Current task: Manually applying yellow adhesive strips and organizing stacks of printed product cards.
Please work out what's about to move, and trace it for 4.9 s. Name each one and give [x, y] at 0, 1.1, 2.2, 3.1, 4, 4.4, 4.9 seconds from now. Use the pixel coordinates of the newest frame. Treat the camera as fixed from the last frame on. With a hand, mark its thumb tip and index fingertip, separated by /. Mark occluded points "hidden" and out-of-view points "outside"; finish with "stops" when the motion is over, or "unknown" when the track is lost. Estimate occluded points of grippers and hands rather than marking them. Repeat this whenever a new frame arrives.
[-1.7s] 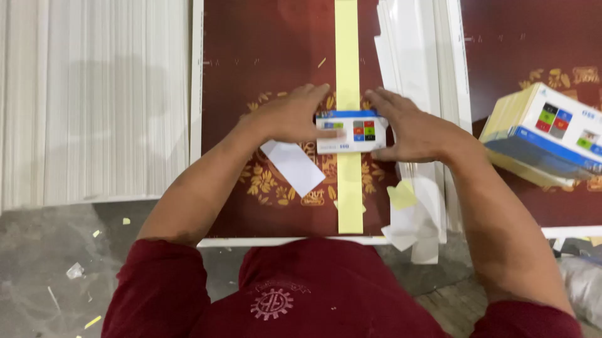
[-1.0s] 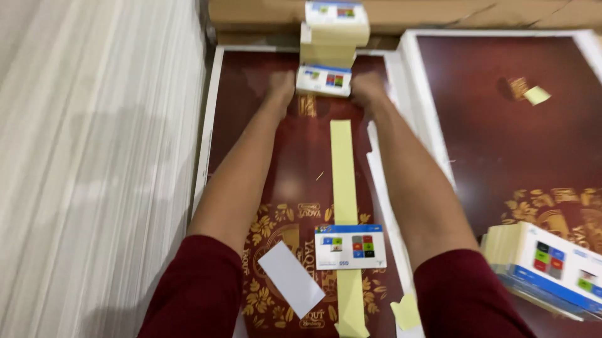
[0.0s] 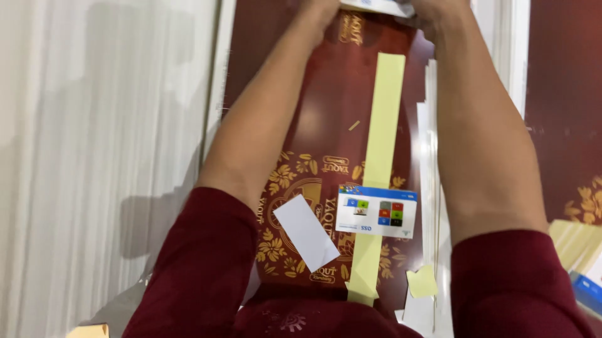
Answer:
stack of printed cards: [376, 6] [335, 32] [312, 163] [367, 334] outside outside [372, 336]
left hand: outside [311, 47]/[300, 13] [291, 174]/[273, 146] outside/[350, 330] outside outside outside/[336, 320]
right hand: [404, 1]/outside [358, 44]/outside [333, 169]/[342, 140] [407, 319]/[380, 297] outside outside/[385, 316] outside/[400, 311]

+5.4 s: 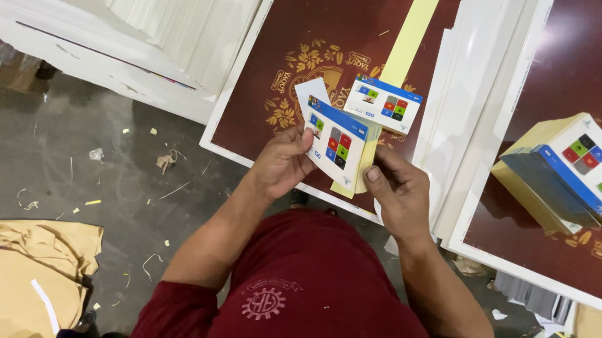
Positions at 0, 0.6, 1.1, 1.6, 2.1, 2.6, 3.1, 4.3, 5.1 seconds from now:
stack of printed cards: [339, 146] [370, 119] [326, 137] [330, 149] [326, 134] [304, 149] [312, 151] [401, 119] [402, 120]
left hand: [306, 130]/[324, 129] [296, 134]/[316, 130] [272, 150]/[292, 136] [276, 154]/[296, 149] [277, 134]/[286, 114] [275, 148]/[271, 131] [290, 152]/[282, 126] [382, 92]/[375, 94] [384, 94]/[376, 98]
right hand: [367, 170]/[363, 145] [361, 159]/[351, 143] [334, 139]/[322, 128] [355, 151]/[337, 153] [350, 149]/[342, 132] [321, 162]/[325, 139] [336, 162]/[345, 131] [437, 111]/[445, 104] [442, 111]/[445, 105]

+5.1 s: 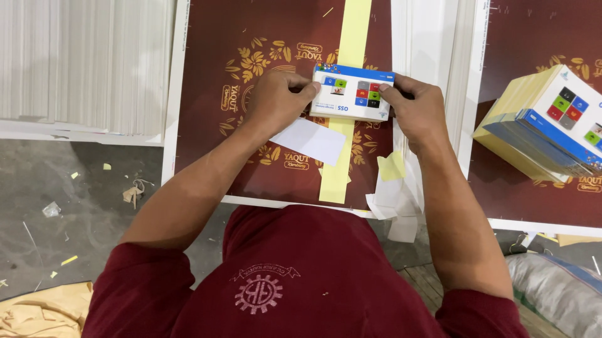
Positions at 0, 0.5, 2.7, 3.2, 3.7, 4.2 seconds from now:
stack of printed cards: [353, 91] [354, 69] stops
left hand: [316, 86]/[310, 91] [286, 164]/[292, 128] outside outside outside outside
right hand: [381, 87]/[384, 77] [418, 101]/[437, 71] outside outside outside outside

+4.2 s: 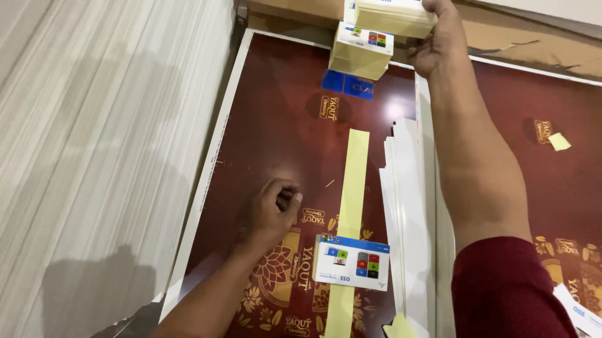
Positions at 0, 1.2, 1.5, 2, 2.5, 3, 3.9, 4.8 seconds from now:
stack of printed cards: [395, 9] [397, 12] [400, 17] [412, 29] [486, 26] [355, 143] [241, 281] [234, 279]
stack of printed cards: [393, 27] [385, 35] [391, 42] [402, 48] [465, 40] [356, 165] [252, 292] [258, 300]
few loose printed cards: hidden [352, 31] outside [347, 46] [352, 54] hidden hidden hidden
left hand: [299, 195]/[296, 188] [348, 21]/[360, 20] outside/[355, 7] [331, 27]/[323, 31] [326, 28]/[320, 33] [272, 150]/[285, 126] [244, 315]/[230, 281] [242, 288]/[229, 252]
right hand: [428, 3]/[421, 14] [423, 37]/[403, 37] [423, 42]/[404, 40] [437, 49]/[416, 50] [470, 54]/[432, 39] [399, 149]/[375, 139] [266, 263]/[257, 263] [283, 333]/[280, 296]

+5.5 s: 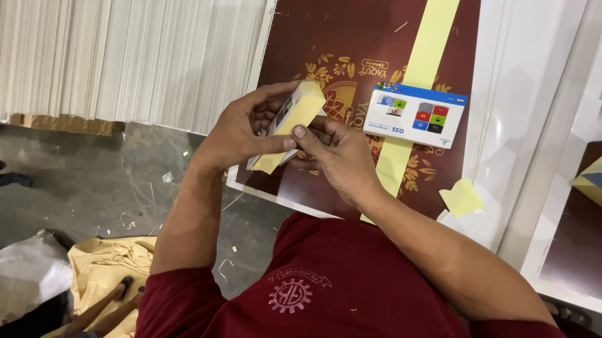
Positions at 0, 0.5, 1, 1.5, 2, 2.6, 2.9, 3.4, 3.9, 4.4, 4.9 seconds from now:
stack of printed cards: [281, 124] [283, 127] [278, 129] [266, 102] [263, 105] [286, 129] stops
stack of printed cards: [294, 133] [296, 136] [301, 135] [303, 129] [297, 122] [337, 152] [340, 163] [363, 177] [365, 167] [369, 175] [394, 181]
left hand: [294, 146]/[295, 86] [292, 148]/[297, 92] [287, 140]/[292, 93] [273, 108]/[264, 68] [273, 125]/[254, 72] [323, 182]/[338, 123] [316, 171]/[266, 112] [343, 183]/[338, 159] [343, 172]/[336, 151] [346, 174]/[342, 154] [355, 178]/[373, 164]
right hand: [302, 129]/[297, 131] [305, 132]/[298, 135] [309, 132]/[300, 136] [317, 134]/[313, 135] [310, 132]/[308, 132] [351, 165]/[356, 137] [376, 174]/[379, 151] [390, 189]/[392, 167] [389, 191]/[406, 154] [394, 181]/[399, 154] [430, 174]/[413, 147]

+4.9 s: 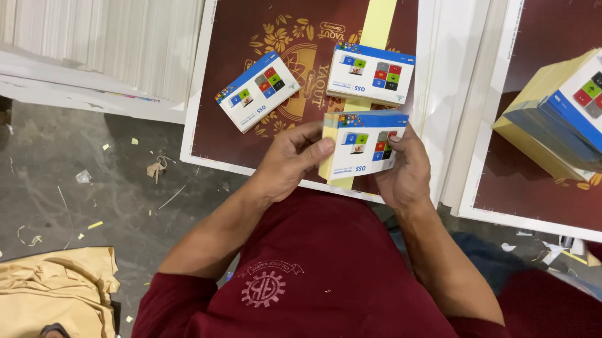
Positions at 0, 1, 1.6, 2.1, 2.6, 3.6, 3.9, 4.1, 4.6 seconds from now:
stack of printed cards: [364, 145] [368, 162] [371, 165] [373, 163] [373, 162] [334, 165] [333, 174] [328, 174] [327, 175]
left hand: [328, 142]/[343, 129] [319, 145]/[338, 136] [318, 146]/[337, 138] [316, 144]/[337, 136] [313, 144]/[336, 135] [291, 139]/[317, 134] [301, 160]/[324, 155] [297, 160]/[320, 158] [303, 152]/[320, 154]
right hand: [396, 137]/[380, 111] [343, 159]/[364, 126] [335, 167]/[352, 133] [375, 138]/[367, 125] [358, 155]/[362, 125] [361, 175]/[351, 158] [376, 178]/[355, 162] [378, 178]/[358, 163] [381, 179]/[361, 166]

